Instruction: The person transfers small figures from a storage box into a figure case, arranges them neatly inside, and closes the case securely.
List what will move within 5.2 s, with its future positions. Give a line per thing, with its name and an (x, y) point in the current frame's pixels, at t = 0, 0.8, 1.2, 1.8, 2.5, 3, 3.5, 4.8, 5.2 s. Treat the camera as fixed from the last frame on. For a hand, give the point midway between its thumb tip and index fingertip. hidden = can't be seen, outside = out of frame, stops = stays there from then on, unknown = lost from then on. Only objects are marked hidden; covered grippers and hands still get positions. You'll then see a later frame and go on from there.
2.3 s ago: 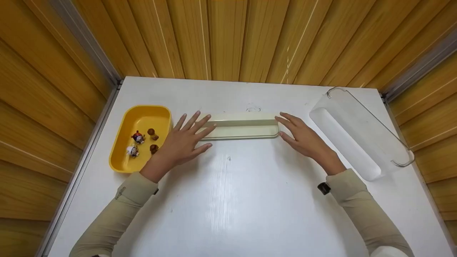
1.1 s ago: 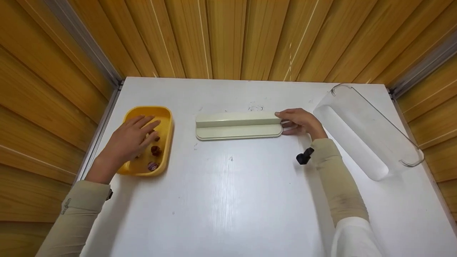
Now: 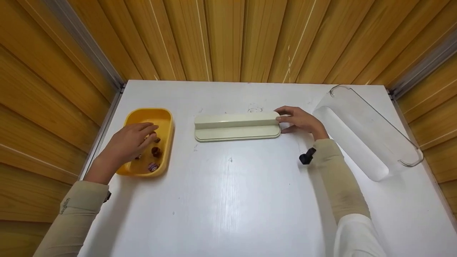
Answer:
brown-haired figure in tan outfit: (156, 139) (156, 139) (156, 139) (156, 138) (156, 137) (155, 136) (159, 129) (199, 129) (204, 130)
left hand: (161, 134) (157, 137) (156, 134) (161, 136) (163, 137) (159, 134) (164, 129) (205, 132) (210, 131)

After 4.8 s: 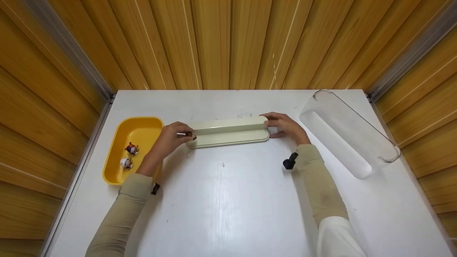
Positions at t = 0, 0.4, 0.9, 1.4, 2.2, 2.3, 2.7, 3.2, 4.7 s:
red, black and white figure: (132, 149) (132, 149) (132, 149) (132, 149) (132, 149) (132, 149) (132, 149) (132, 148) (133, 132)
left hand: (197, 138) (202, 137) (206, 137) (205, 135) (150, 135) (142, 136) (138, 140) (139, 148) (139, 135)

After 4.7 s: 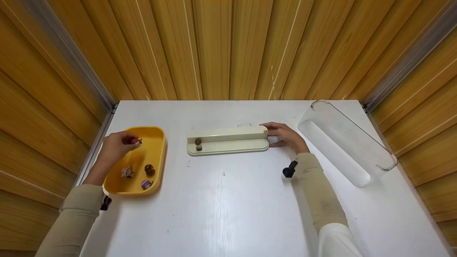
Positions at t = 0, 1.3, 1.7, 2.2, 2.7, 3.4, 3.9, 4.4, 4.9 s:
red, black and white figure: (136, 141) (194, 133) (210, 135) (220, 141) (220, 143) (216, 143) stops
left hand: (141, 144) (197, 134) (214, 137) (225, 143) (225, 144) (219, 144) (177, 147) (142, 160) (137, 164)

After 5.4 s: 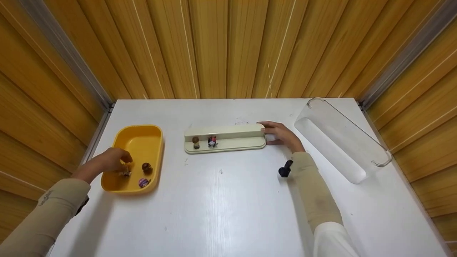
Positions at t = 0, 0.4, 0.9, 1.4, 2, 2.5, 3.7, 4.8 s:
white and lavender figure: (125, 172) (126, 170) (126, 169) (126, 169) (134, 144) (166, 142) (222, 148) (229, 141)
left hand: (133, 169) (133, 171) (134, 171) (135, 170) (141, 145) (170, 144) (230, 150) (236, 142)

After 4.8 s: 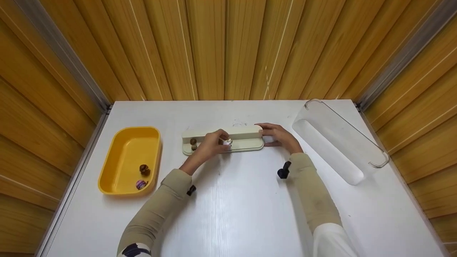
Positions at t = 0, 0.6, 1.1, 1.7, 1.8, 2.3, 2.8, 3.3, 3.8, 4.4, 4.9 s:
left hand: (234, 144) (234, 143) (234, 142) (232, 143) (232, 143) (215, 138) (161, 148) (153, 170) stops

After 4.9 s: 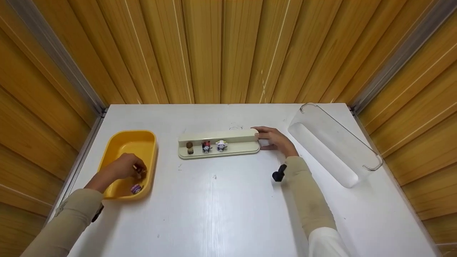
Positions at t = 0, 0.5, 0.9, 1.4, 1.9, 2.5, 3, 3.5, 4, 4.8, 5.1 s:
dark brown figure: (140, 172) (141, 155) (144, 147) (152, 140) (170, 140) (200, 141) (222, 143) (236, 142) (239, 146) stops
left hand: (148, 176) (149, 161) (152, 154) (159, 143) (176, 142) (206, 144) (227, 144) (243, 144) stops

